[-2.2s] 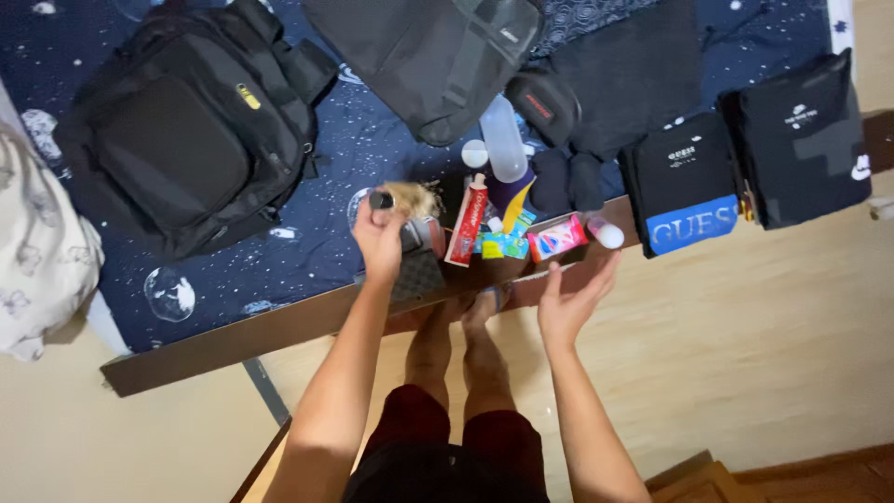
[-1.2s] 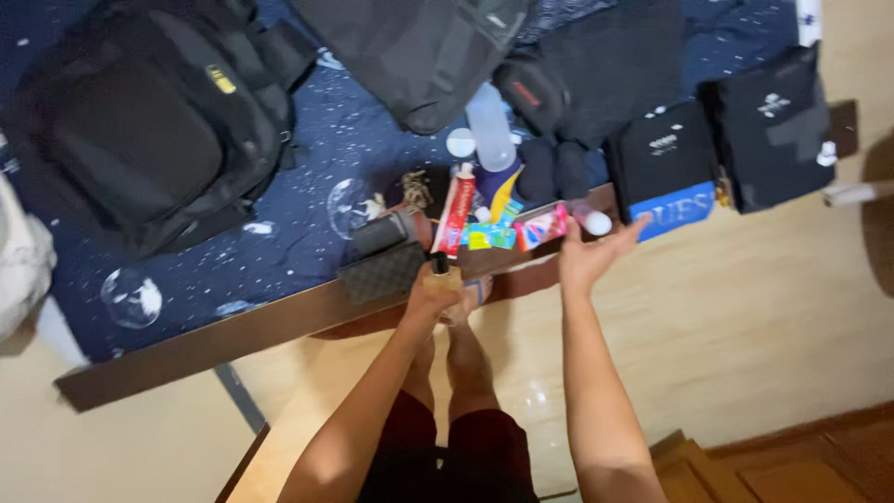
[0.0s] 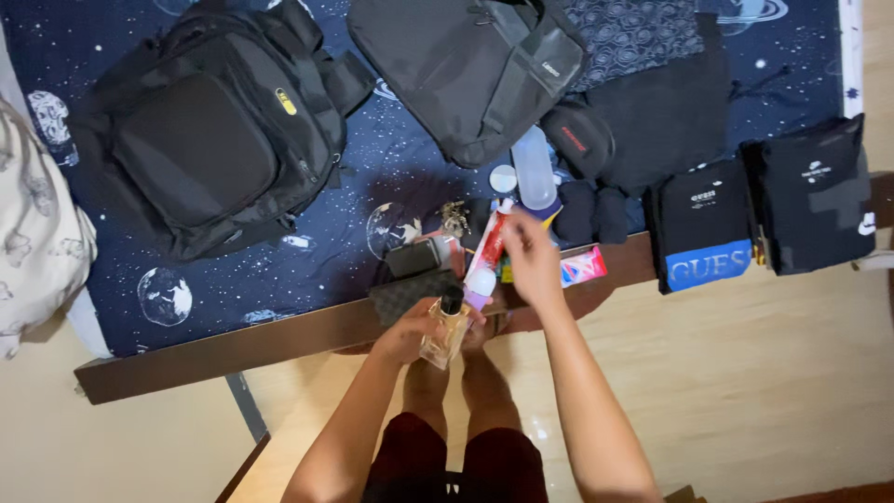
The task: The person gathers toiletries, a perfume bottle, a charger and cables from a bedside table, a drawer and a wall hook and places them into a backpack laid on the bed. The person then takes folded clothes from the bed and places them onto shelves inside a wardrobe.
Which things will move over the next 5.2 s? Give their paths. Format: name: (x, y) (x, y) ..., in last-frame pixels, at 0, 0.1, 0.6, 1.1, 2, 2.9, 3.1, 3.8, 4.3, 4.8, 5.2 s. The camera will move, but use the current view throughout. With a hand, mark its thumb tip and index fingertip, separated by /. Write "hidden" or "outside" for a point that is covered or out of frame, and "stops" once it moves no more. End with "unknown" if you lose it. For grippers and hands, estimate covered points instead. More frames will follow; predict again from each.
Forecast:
glass perfume bottle with black cap: (444, 333) (439, 333) (430, 338) (568, 439) outside hidden hidden hidden hidden hidden hidden
purple roll-on deodorant with white cap: (479, 288) (470, 289) (459, 290) (653, 409) outside hidden hidden hidden hidden hidden hidden
small round grey jar: (503, 179) (503, 179) (492, 175) outside outside hidden hidden hidden hidden hidden hidden
left hand: (436, 333)/(475, 315) (432, 333)/(470, 313) (425, 337)/(460, 304) (594, 451)/(619, 417) outside unknown
right hand: (505, 231)/(508, 216) (502, 202)/(511, 185) (490, 196)/(502, 163) outside outside unknown

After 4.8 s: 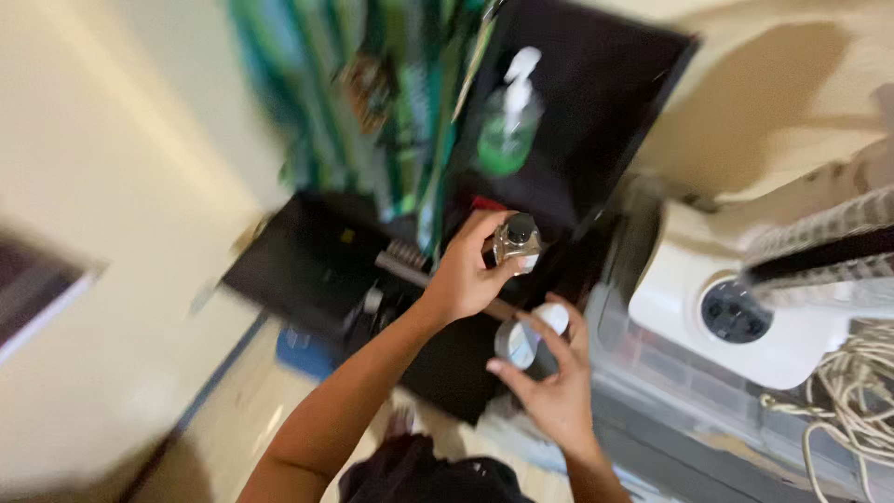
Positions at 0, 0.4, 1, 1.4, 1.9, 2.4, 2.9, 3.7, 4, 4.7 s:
glass perfume bottle with black cap: (517, 246) (550, 157) (548, 151) (547, 148) stops
purple roll-on deodorant with white cap: (548, 320) (540, 265) (553, 238) (564, 234) (590, 185) (577, 189) (605, 195) (587, 134) (585, 135) (585, 128)
small round grey jar: (518, 344) (501, 275) (515, 249) (525, 244) (548, 187) (531, 176) (567, 181) (567, 172) stops
left hand: (521, 264)/(512, 219) (541, 167)/(560, 126) (551, 145)/(570, 119) (552, 135)/(570, 109) (519, 193)/(535, 139) (536, 200)/(529, 153) (563, 198)/(562, 181) (565, 190)/(561, 177) (562, 187)/(558, 175) (563, 186)/(561, 169)
right hand: (489, 365)/(520, 314) (473, 288)/(514, 253) (486, 260)/(527, 229) (496, 254)/(537, 223) (517, 194)/(569, 168) (560, 199)/(570, 162) (601, 207)/(608, 167) (591, 133)/(609, 102) (596, 137)/(608, 106) (589, 140)/(614, 95)

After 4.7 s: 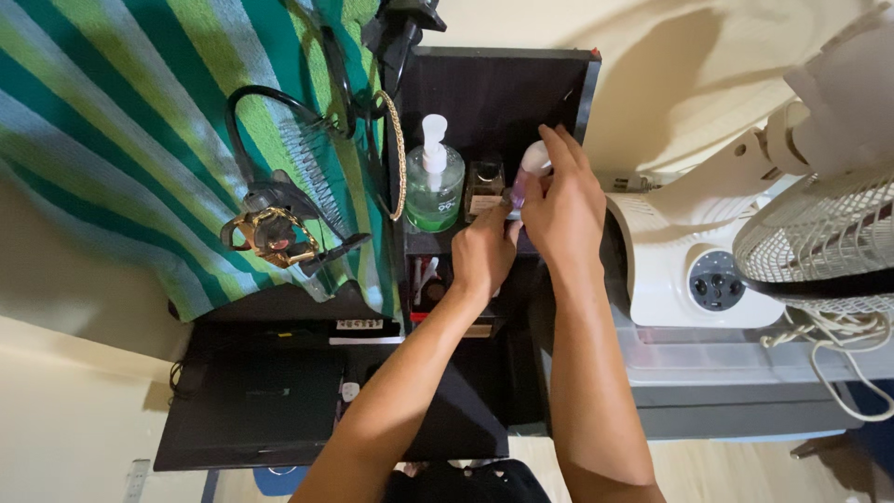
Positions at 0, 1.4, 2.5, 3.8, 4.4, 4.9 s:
left hand: (517, 222)/(508, 206) outside outside outside outside outside
right hand: (539, 181)/(545, 130) outside outside outside outside outside

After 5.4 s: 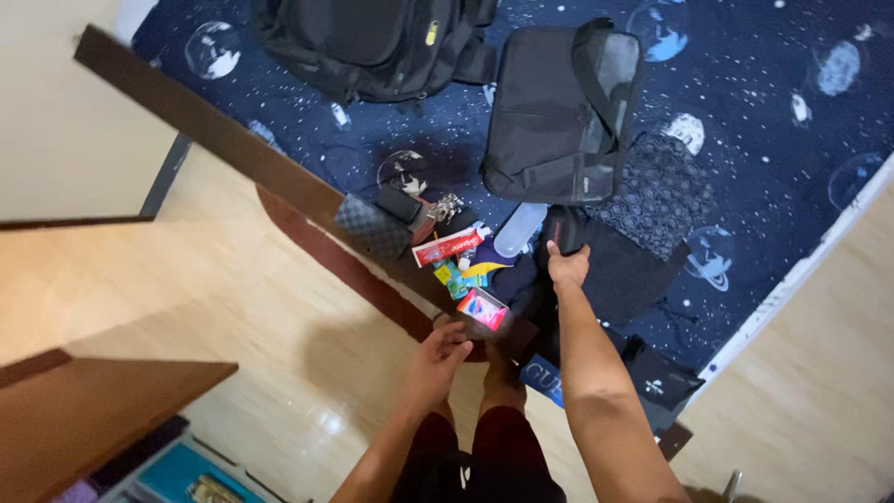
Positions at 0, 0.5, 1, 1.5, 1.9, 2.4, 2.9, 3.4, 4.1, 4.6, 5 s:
black zip case with red logo: (564, 231) (577, 335) outside outside outside outside outside outside outside outside outside
left hand: (467, 348)/(462, 328) (502, 372)/(506, 340) outside outside outside outside outside outside outside outside outside
right hand: (548, 243)/(588, 243) (560, 371)/(588, 355) outside outside outside outside outside outside outside outside outside

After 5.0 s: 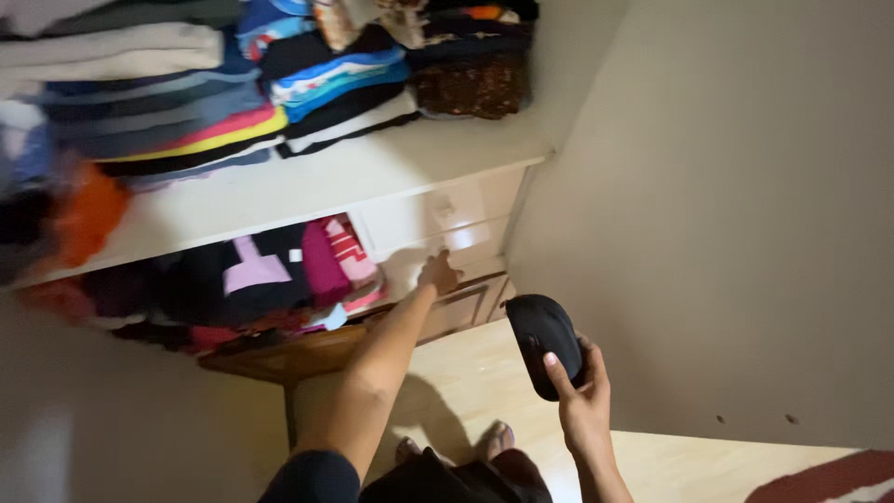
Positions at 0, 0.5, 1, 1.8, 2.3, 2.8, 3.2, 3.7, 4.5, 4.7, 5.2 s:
black zip case with red logo: (545, 345) (628, 310) (580, 273) (446, 299) (443, 313) (450, 321) (448, 324) hidden hidden hidden hidden
white lower drawer with knob: (450, 249) (441, 253) (456, 285) (461, 300) stops
left hand: (459, 273)/(444, 252) (462, 274)/(454, 258) (496, 336)/(472, 317) (437, 314)/(438, 293) (439, 325)/(430, 308) (447, 328)/(437, 309) (470, 309)/(464, 284) (681, 377)/(685, 381) outside outside outside
right hand: (550, 356)/(565, 337) (630, 322)/(653, 298) (578, 280)/(598, 260) (442, 304)/(441, 283) (445, 310)/(458, 300) (468, 290)/(472, 293) (486, 280)/(486, 274) (716, 393)/(703, 378) outside outside outside

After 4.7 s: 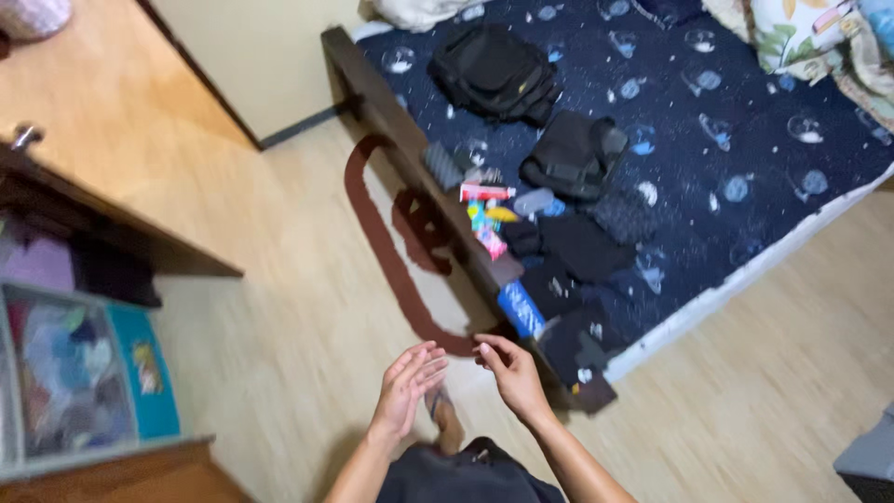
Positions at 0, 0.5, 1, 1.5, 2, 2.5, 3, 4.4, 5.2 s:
translucent oblong plastic case: (534, 201) (534, 201) (535, 198) (536, 205) (466, 179) (423, 186) (415, 196) (355, 437) outside
dark checkered wallet: (443, 165) (443, 165) (443, 165) (443, 165) (443, 165) (441, 163) (442, 168) (337, 398) outside
left hand: (419, 353)/(434, 345) (456, 200)/(466, 205) (474, 162)/(482, 170) (468, 162)/(473, 177) (460, 150)/(452, 161) (424, 165)/(427, 175) (412, 172)/(418, 184) (340, 454)/(338, 432) outside
right hand: (483, 348)/(475, 340) (512, 206)/(511, 203) (526, 186)/(546, 195) (522, 186)/(541, 201) (463, 182)/(466, 177) (448, 167)/(457, 168) (446, 178)/(464, 166) (344, 400)/(328, 409) outside

